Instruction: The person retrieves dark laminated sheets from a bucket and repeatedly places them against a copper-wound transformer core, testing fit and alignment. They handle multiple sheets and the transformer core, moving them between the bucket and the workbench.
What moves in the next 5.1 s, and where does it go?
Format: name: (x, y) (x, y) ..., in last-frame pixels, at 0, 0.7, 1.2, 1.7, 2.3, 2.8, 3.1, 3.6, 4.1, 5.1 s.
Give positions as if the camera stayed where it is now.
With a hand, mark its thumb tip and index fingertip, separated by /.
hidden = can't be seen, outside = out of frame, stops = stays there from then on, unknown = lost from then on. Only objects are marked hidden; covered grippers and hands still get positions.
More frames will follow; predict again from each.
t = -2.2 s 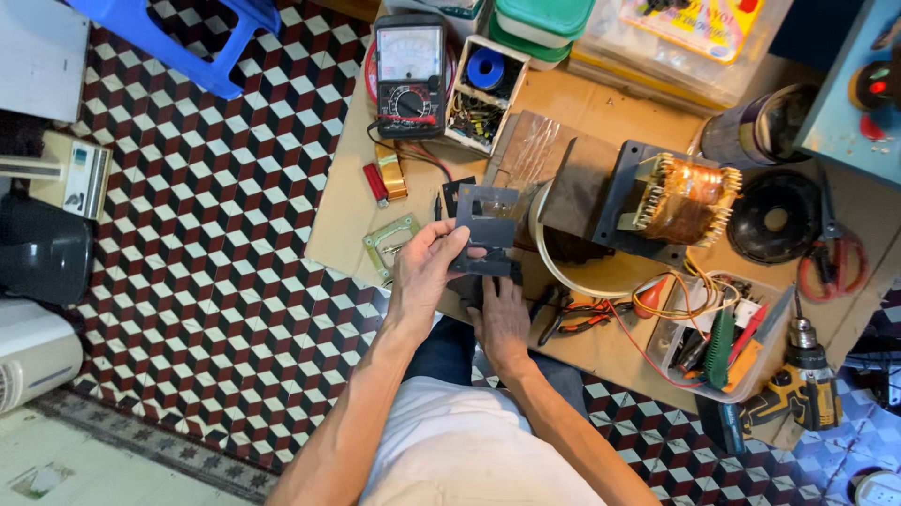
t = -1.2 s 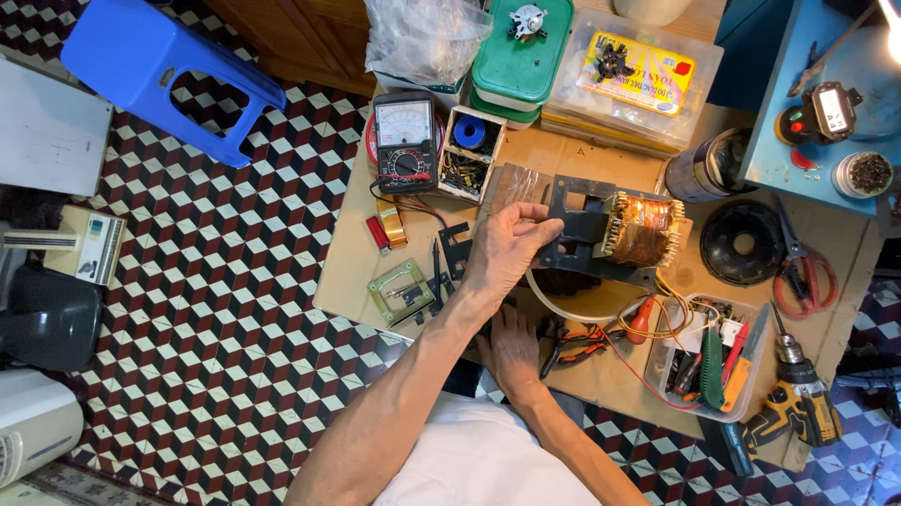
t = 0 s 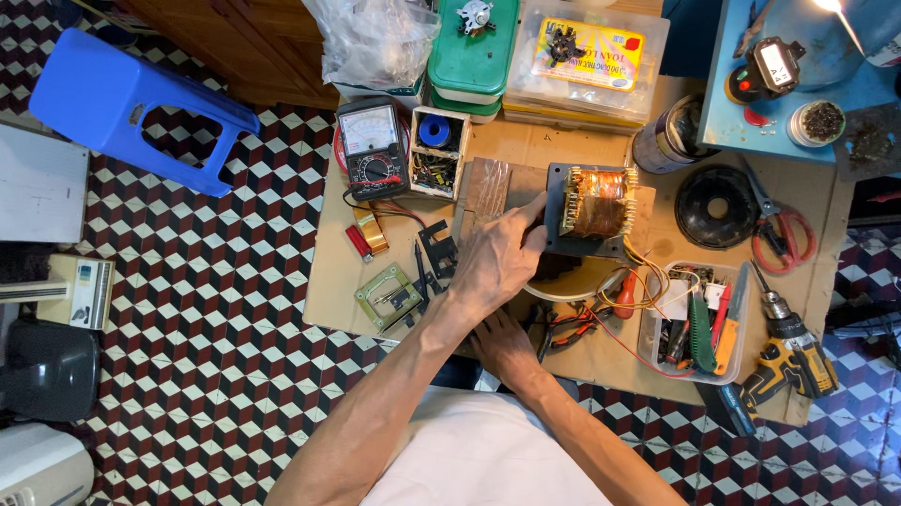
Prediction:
dark E-shaped lamination sheet: hidden (698, 239) (657, 205) (641, 206) hidden hidden hidden hidden hidden hidden
dark E-shaped lamination sheet: hidden hidden hidden hidden hidden hidden hidden hidden (479, 306) (545, 210)
dark E-shaped lamination sheet: hidden hidden hidden hidden hidden hidden hidden hidden (506, 310) (667, 343)
copper-wound transformer: (595, 205) (601, 202) (603, 198) (614, 198) (602, 205) stops
left hand: (542, 231)/(546, 191) (562, 219)/(561, 187) (565, 221)/(558, 186) (559, 218)/(568, 184) (449, 252)/(458, 246) (466, 317)/(435, 299) (459, 312)/(449, 308) (449, 289)/(452, 297) (457, 299)/(459, 285) (520, 203)/(522, 205)
right hand: (474, 341)/(475, 316) (729, 277)/(731, 256) (691, 231)/(687, 213) (651, 235)/(656, 214) (654, 289)/(657, 270) (511, 348)/(519, 320) (479, 343)/(496, 303) (503, 315)/(504, 301) (512, 318)/(505, 318) (702, 364)/(675, 357)

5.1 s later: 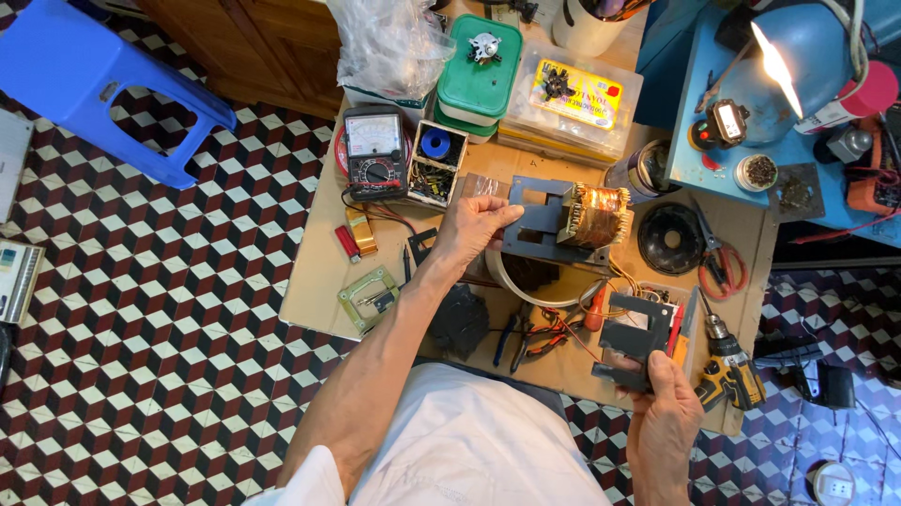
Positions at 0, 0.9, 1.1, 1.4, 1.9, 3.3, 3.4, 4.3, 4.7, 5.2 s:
dark E-shaped lamination sheet: (538, 218) (546, 215) (549, 216) (553, 217) (557, 213) hidden hidden hidden hidden hidden
dark E-shaped lamination sheet: (635, 342) (635, 331) (637, 326) (667, 267) (650, 231) (641, 210) (639, 211) hidden hidden hidden
copper-wound transformer: (593, 219) (593, 219) (593, 219) (593, 219) (593, 219) (601, 204) (603, 204) (591, 224) stops
left hand: (517, 209)/(516, 211) (532, 205)/(529, 206) (540, 208)/(536, 207) (549, 218)/(546, 203) (552, 230)/(545, 194) (567, 221)/(559, 188) (575, 220)/(568, 184) (450, 328)/(431, 300) (444, 313)/(429, 303) (464, 323)/(458, 322)
right hand: (663, 359)/(640, 354) (659, 346)/(646, 333) (659, 340)/(649, 325) (678, 292)/(672, 274) (677, 248)/(670, 241) (642, 230)/(658, 203) (635, 232)/(650, 202) (654, 419)/(683, 410) (582, 440)/(606, 433) (491, 373)/(511, 343)

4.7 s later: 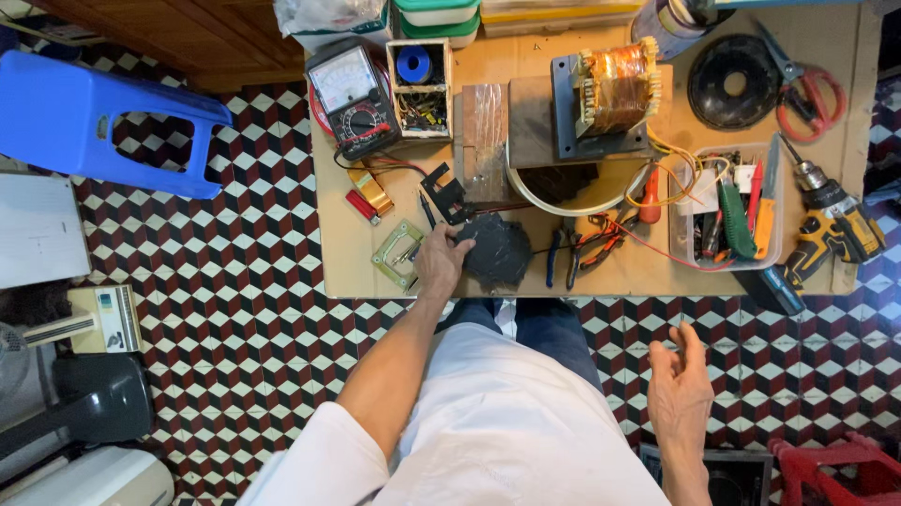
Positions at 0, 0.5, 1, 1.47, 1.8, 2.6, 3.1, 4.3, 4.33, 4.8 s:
dark E-shaped lamination sheet: hidden (519, 265) (593, 309) (629, 297) (643, 286) (626, 272) (678, 233) (680, 100) (679, 97) (668, 70)
dark E-shaped lamination sheet: hidden hidden hidden hidden hidden (482, 226) (506, 94) (532, 93) (534, 91) (551, 82)
copper-wound transformer: (610, 96) (610, 96) (610, 96) (610, 96) (610, 96) (610, 96) (610, 96) (610, 96) (610, 96) (596, 73)
left hand: (473, 246)/(454, 240) (494, 251)/(488, 251) (470, 247)/(450, 226) (471, 235)/(457, 215) (481, 226)/(474, 205) (457, 252)/(467, 218) (481, 112)/(496, 123) (518, 100)/(521, 94) (519, 98)/(523, 89) (558, 90)/(538, 67)
right hand: (656, 342)/(684, 327) (531, 298)/(544, 260) (587, 319)/(586, 296) (676, 295)/(623, 271) (689, 292)/(647, 251) (641, 271)/(631, 249) (696, 234)/(686, 206) (707, 91)/(698, 68) (705, 90)/(697, 66) (700, 60)/(686, 41)

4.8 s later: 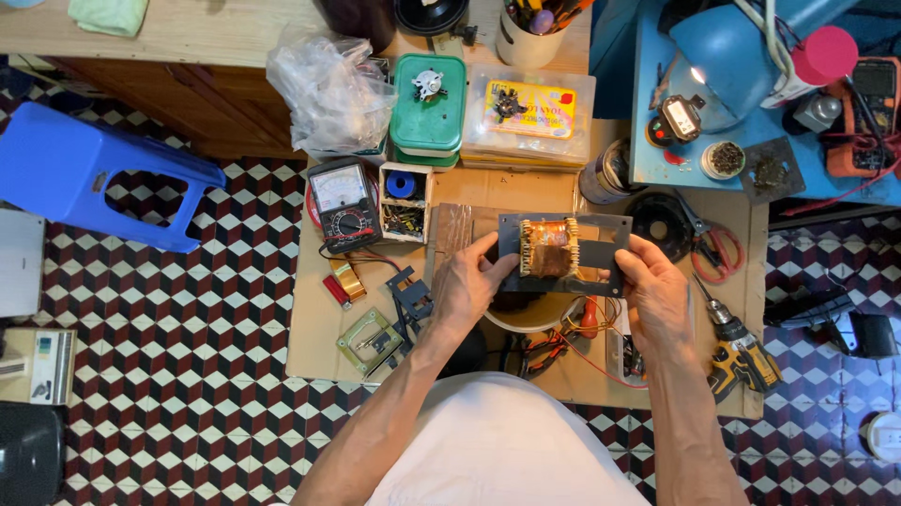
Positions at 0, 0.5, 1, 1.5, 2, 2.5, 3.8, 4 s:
dark E-shaped lamination sheet: (601, 254) (595, 247) (587, 238) (588, 235) hidden hidden hidden hidden
dark E-shaped lamination sheet: hidden hidden hidden hidden hidden hidden (495, 379) (539, 385)
left hand: (516, 261)/(503, 238) (529, 254)/(518, 224) (527, 256)/(523, 222) (530, 263)/(520, 230) (424, 352)/(415, 339) (433, 351)/(412, 343) (399, 346)/(403, 331) (398, 362)/(402, 333)
right hand: (622, 255)/(614, 235) (620, 245)/(611, 230) (602, 242)/(602, 221) (589, 263)/(596, 227) (615, 354)/(630, 327) (471, 367)/(493, 353) (524, 398)/(526, 390) (568, 410)/(571, 402)

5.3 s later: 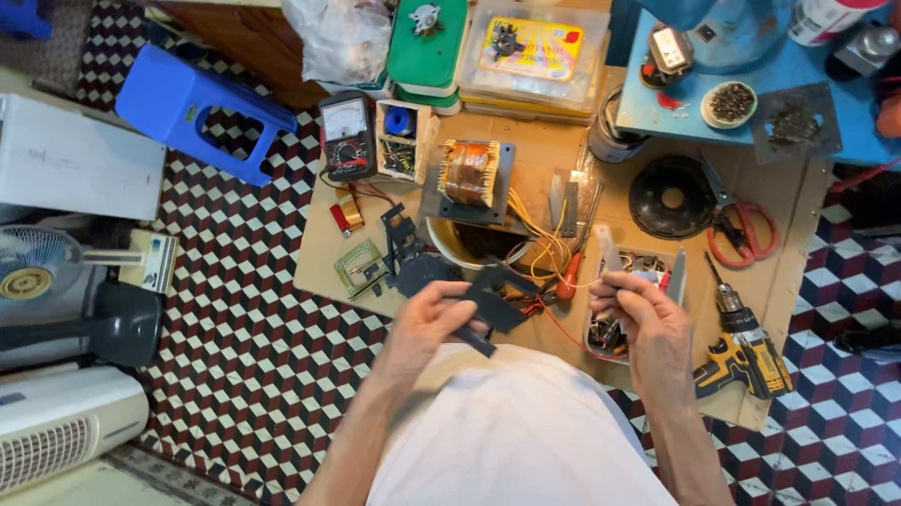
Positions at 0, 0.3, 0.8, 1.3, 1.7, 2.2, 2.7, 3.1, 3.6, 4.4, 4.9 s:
dark E-shaped lamination sheet: (491, 305) (525, 315) (544, 325) (526, 319) (525, 319) (496, 311) (380, 227) (419, 194) (421, 195) (436, 190) (433, 182)
narrow I-shaped lamination strip: (608, 253) (545, 278) (579, 306) (564, 305) (569, 293) (573, 275) (581, 261) (557, 261) (537, 252) (536, 264) (649, 309)
left hand: (467, 305)/(474, 289) (503, 309)/(517, 295) (444, 222)/(436, 210) (440, 219)/(449, 213) (428, 245)/(436, 238) (471, 292)/(488, 287) (364, 231)/(375, 222) (399, 191)/(407, 184) (405, 190)/(415, 183) (420, 185)/(426, 179) (422, 177)/(424, 163)
right hand: (629, 288)/(608, 274) (577, 309)/(566, 305) (589, 327)/(584, 321) (575, 321)/(569, 319) (576, 317)/(566, 318) (592, 307)/(581, 291) (580, 299)/(580, 282) (558, 296)/(559, 286) (534, 287)/(537, 277) (533, 294)/(538, 288) (645, 342)/(650, 336)

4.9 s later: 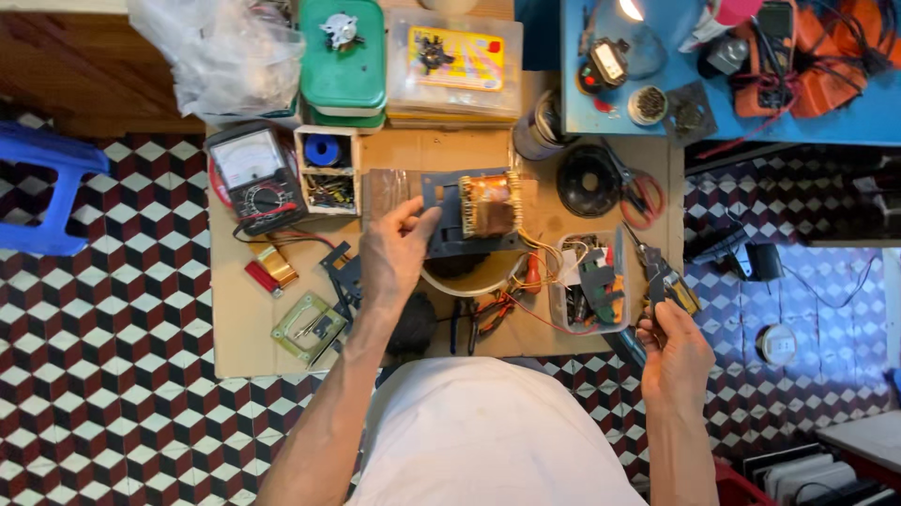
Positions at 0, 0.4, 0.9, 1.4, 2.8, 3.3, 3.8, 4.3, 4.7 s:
dark E-shaped lamination sheet: (446, 214) (465, 201) hidden hidden hidden hidden hidden hidden hidden
dark E-shaped lamination sheet: (597, 285) (597, 285) (597, 285) (615, 261) (539, 196) (528, 195) hidden hidden hidden
narrow I-shaped lamination strip: (655, 278) (708, 280) (677, 235) hidden hidden hidden hidden hidden hidden
copper-wound transformer: (487, 207) (492, 201) (507, 189) (507, 197) (512, 195) (514, 196) (515, 208) stops
left hand: (439, 212)/(424, 195) (471, 205)/(457, 190) (492, 211)/(480, 190) (491, 215)/(478, 192) (490, 212)/(478, 187) (471, 231)/(470, 195) (367, 299)/(367, 293) (398, 340)/(380, 330) (409, 324)/(399, 304)
right hand: (664, 307)/(660, 300) (696, 297)/(694, 287) (683, 242)/(676, 246) (620, 285)/(632, 280) (566, 196)/(561, 206) (553, 225)/(553, 187) (526, 314)/(524, 313) (443, 327)/(463, 317) (481, 329)/(493, 330)

